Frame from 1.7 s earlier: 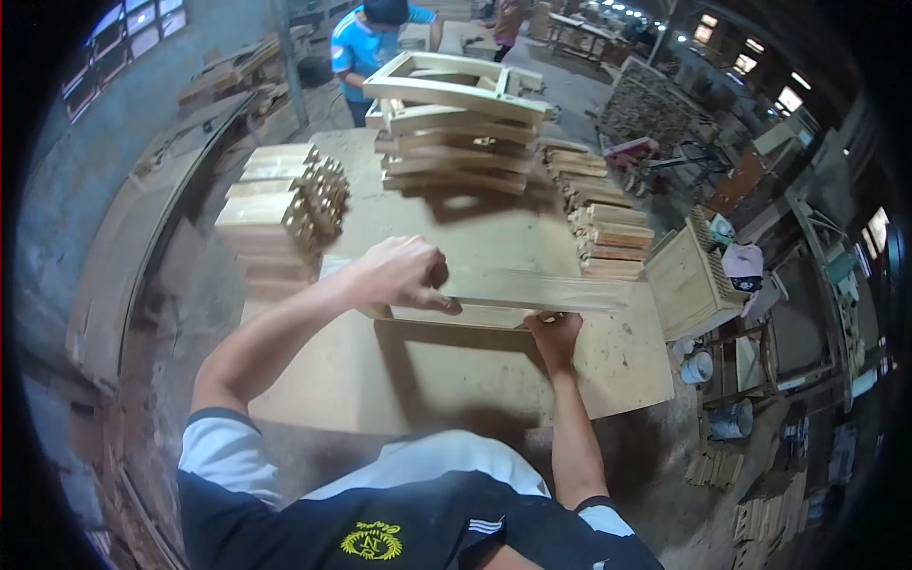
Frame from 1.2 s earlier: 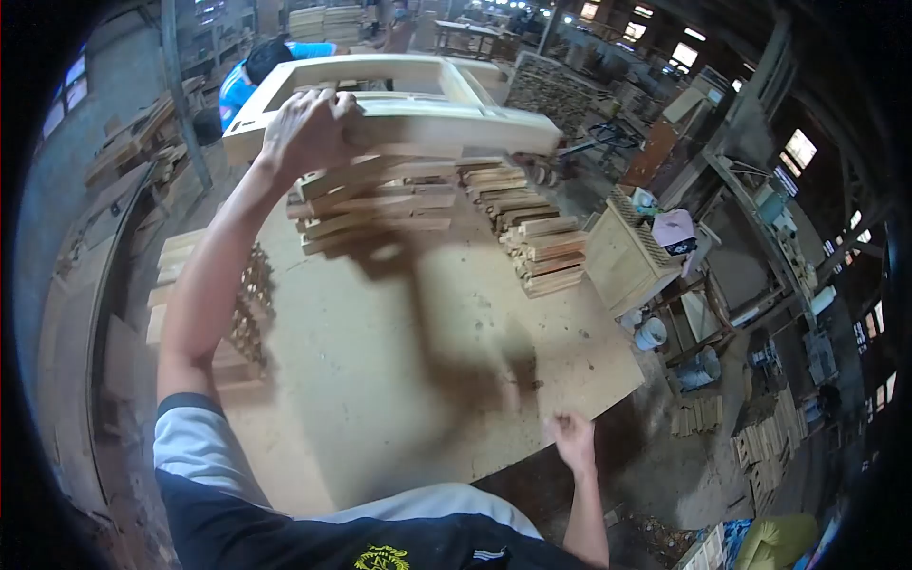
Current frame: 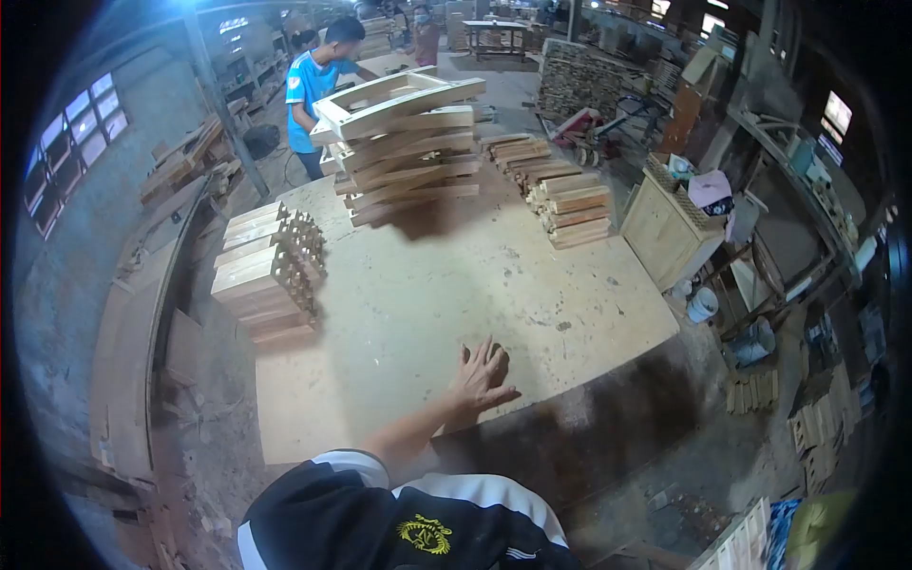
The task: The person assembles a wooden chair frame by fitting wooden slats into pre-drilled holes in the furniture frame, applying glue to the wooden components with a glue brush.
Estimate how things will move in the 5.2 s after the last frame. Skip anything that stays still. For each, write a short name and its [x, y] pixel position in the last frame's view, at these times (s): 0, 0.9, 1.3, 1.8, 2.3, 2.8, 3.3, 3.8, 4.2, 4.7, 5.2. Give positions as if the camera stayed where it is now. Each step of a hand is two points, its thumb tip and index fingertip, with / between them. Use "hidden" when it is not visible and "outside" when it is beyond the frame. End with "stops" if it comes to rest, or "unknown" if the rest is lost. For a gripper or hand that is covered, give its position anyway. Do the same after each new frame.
left hand: [514, 391]/[500, 348] [502, 389]/[497, 353] [496, 382]/[499, 350] [542, 411]/[557, 375] [533, 407]/[548, 369] [526, 398]/[547, 364] [530, 399]/[547, 365] [527, 395]/[550, 368] [541, 403]/[559, 371] [546, 405]/[560, 373] [584, 421]/[596, 380]
right hand: [511, 482]/[510, 493] [511, 502]/[493, 504] [517, 539]/[514, 540] unknown

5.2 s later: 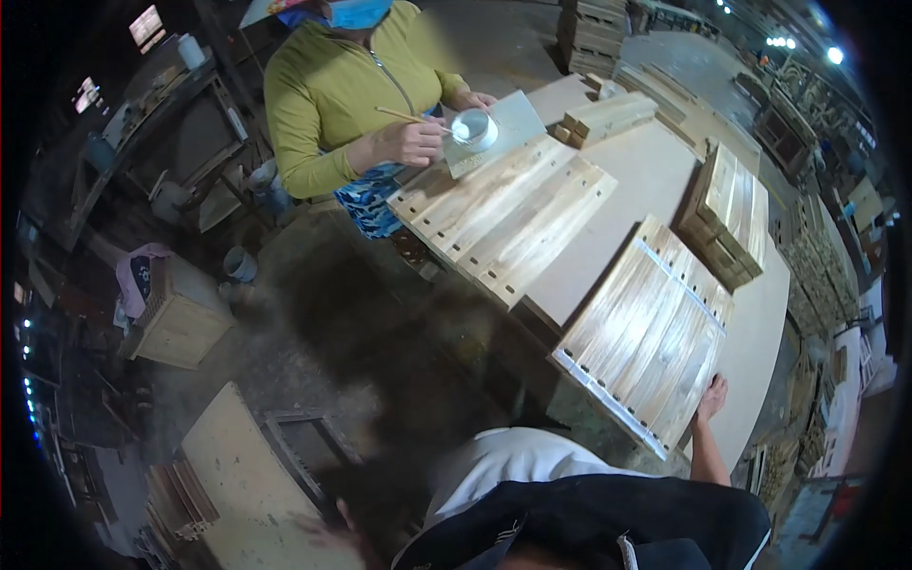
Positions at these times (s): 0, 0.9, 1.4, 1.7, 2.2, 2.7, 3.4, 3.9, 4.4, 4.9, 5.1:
stack of long drilled wooden rails: [646, 335] [646, 335] [646, 335] [646, 335] [646, 335] [646, 335] [652, 374] [617, 401] [455, 506] [342, 551] [319, 548]

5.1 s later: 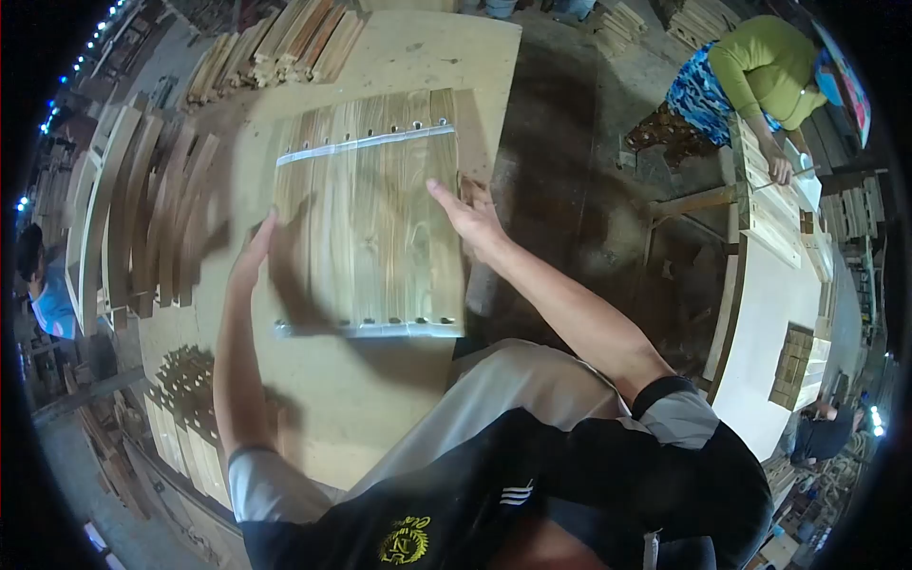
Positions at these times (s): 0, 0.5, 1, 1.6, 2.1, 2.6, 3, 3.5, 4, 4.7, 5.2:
stack of long drilled wooden rails: [368, 217] [353, 220] [322, 218] stops
long drilled wooden rail: hidden hidden hidden hidden hidden hidden [425, 239] [393, 234] [409, 241] [409, 250] [409, 250]
wide wooden crosspiece with tenons: hidden hidden hidden hidden hidden hidden hidden hidden hidden [269, 449] [300, 450]
left hand: [268, 214]/[286, 223] [269, 190]/[266, 205] [314, 214]/[279, 198] [446, 341]/[404, 335] [366, 362]/[362, 355] [363, 348]/[363, 327] [391, 368]/[388, 356] [353, 377]/[348, 368] [359, 365]/[368, 351] [261, 409]/[274, 457] [327, 442]/[311, 445]
right hand: [436, 186]/[468, 180] [405, 233]/[429, 227] [511, 240]/[502, 245] [612, 258]/[600, 257] [478, 156]/[475, 139] [403, 111]/[415, 101] [449, 124]/[457, 122] [418, 97]/[430, 103] [428, 110]/[435, 119] [468, 86]/[464, 98] [474, 84]/[468, 89]

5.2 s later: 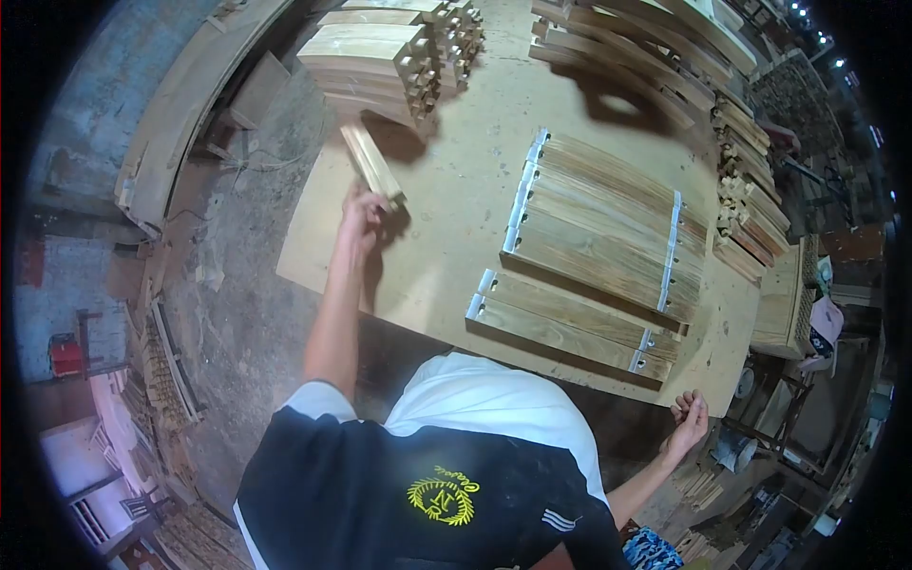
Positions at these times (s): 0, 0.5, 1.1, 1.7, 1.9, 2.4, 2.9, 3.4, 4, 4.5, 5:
wide wooden crosspiece with tenons: [372, 161] [484, 233] [497, 285] [501, 285] [490, 294] [437, 289] [511, 299] [495, 315] [473, 318] [491, 317] [491, 317]
left hand: [382, 199]/[374, 174] [474, 319]/[467, 230] [451, 298]/[440, 246] [518, 285]/[513, 261] [494, 293]/[496, 272] [351, 253]/[373, 227] [406, 277]/[426, 263] [447, 317]/[485, 290] [467, 313]/[461, 276] [590, 469]/[758, 283] outside
right hand: [699, 398]/[695, 390] [589, 295]/[581, 265] [484, 308]/[495, 266] [484, 317]/[492, 271] [476, 324]/[484, 279] [498, 348]/[516, 278] [519, 315]/[530, 289] [485, 340]/[489, 310] [500, 354]/[505, 300] [629, 414]/[636, 409] outside

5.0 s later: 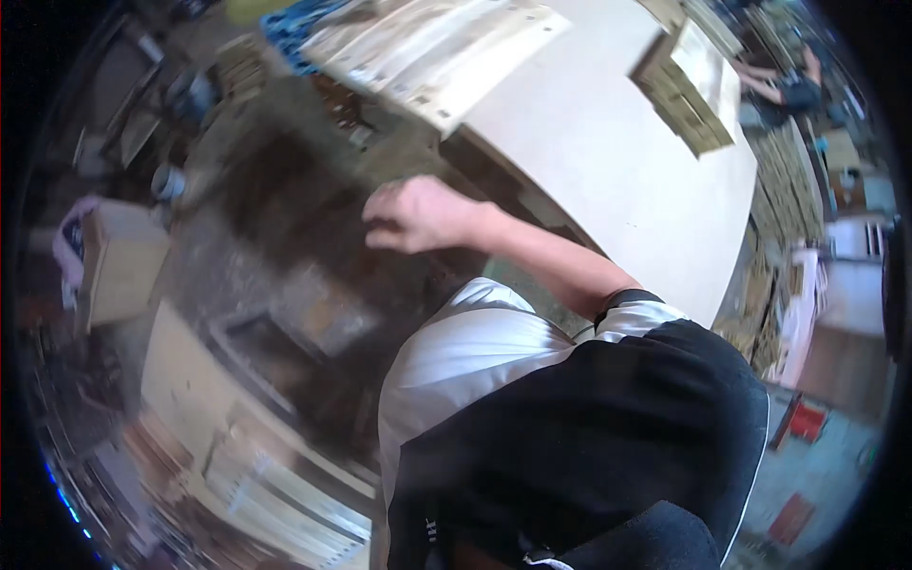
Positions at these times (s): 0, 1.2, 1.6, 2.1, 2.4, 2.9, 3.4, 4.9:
narrow wooden crosspiece with tenons: hidden hidden hidden hidden [151, 478] [152, 454] [148, 485] [218, 499]
left hand: outside outside [284, 480]/[287, 470] [387, 447]/[397, 437] [419, 400]/[430, 395] [391, 399]/[402, 400] [281, 443]/[292, 434] [259, 536]/[268, 550]
right hand: [377, 242]/[380, 222] [289, 333]/[281, 325] [231, 404]/[230, 393] [183, 455]/[174, 451] [175, 451]/[167, 459] [173, 420]/[169, 422] [150, 444]/[155, 441] [218, 445]/[217, 442]

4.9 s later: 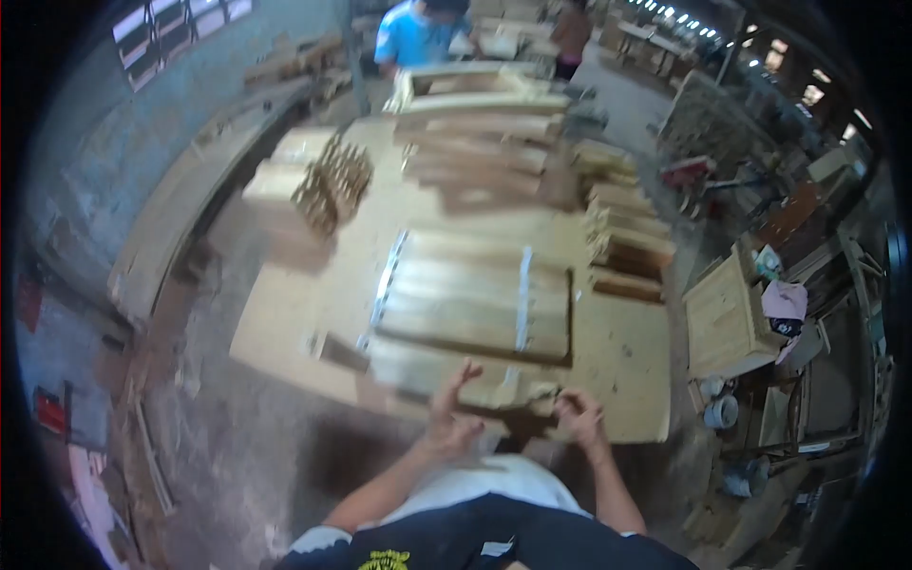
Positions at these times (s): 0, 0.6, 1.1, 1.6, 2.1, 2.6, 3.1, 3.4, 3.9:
long drilled wooden rail: [449, 368] [449, 368] [449, 320] [431, 354] [438, 364] [436, 368] [435, 359] stops
wide wooden crosspiece with tenons: [342, 352] [332, 350] [337, 375] stops
narrow wooden crosspiece with tenons: [542, 403] [501, 386] [448, 397] [448, 397] [448, 397] [448, 397] [502, 414] [489, 410] [494, 415]
left hand: [479, 416]/[463, 369] [327, 321]/[354, 337] [273, 321]/[310, 304] [272, 334]/[290, 308] [292, 335]/[299, 312] [292, 336]/[297, 313] [445, 389]/[428, 339] [448, 387]/[425, 348] [459, 394]/[439, 337]
right hand: [559, 402]/[562, 395] [549, 397]/[555, 384] [615, 371]/[604, 356] [631, 369]/[622, 354] [615, 376]/[619, 364] [607, 376]/[606, 366] [550, 401]/[572, 379] [508, 388]/[532, 377] [499, 391]/[521, 379]

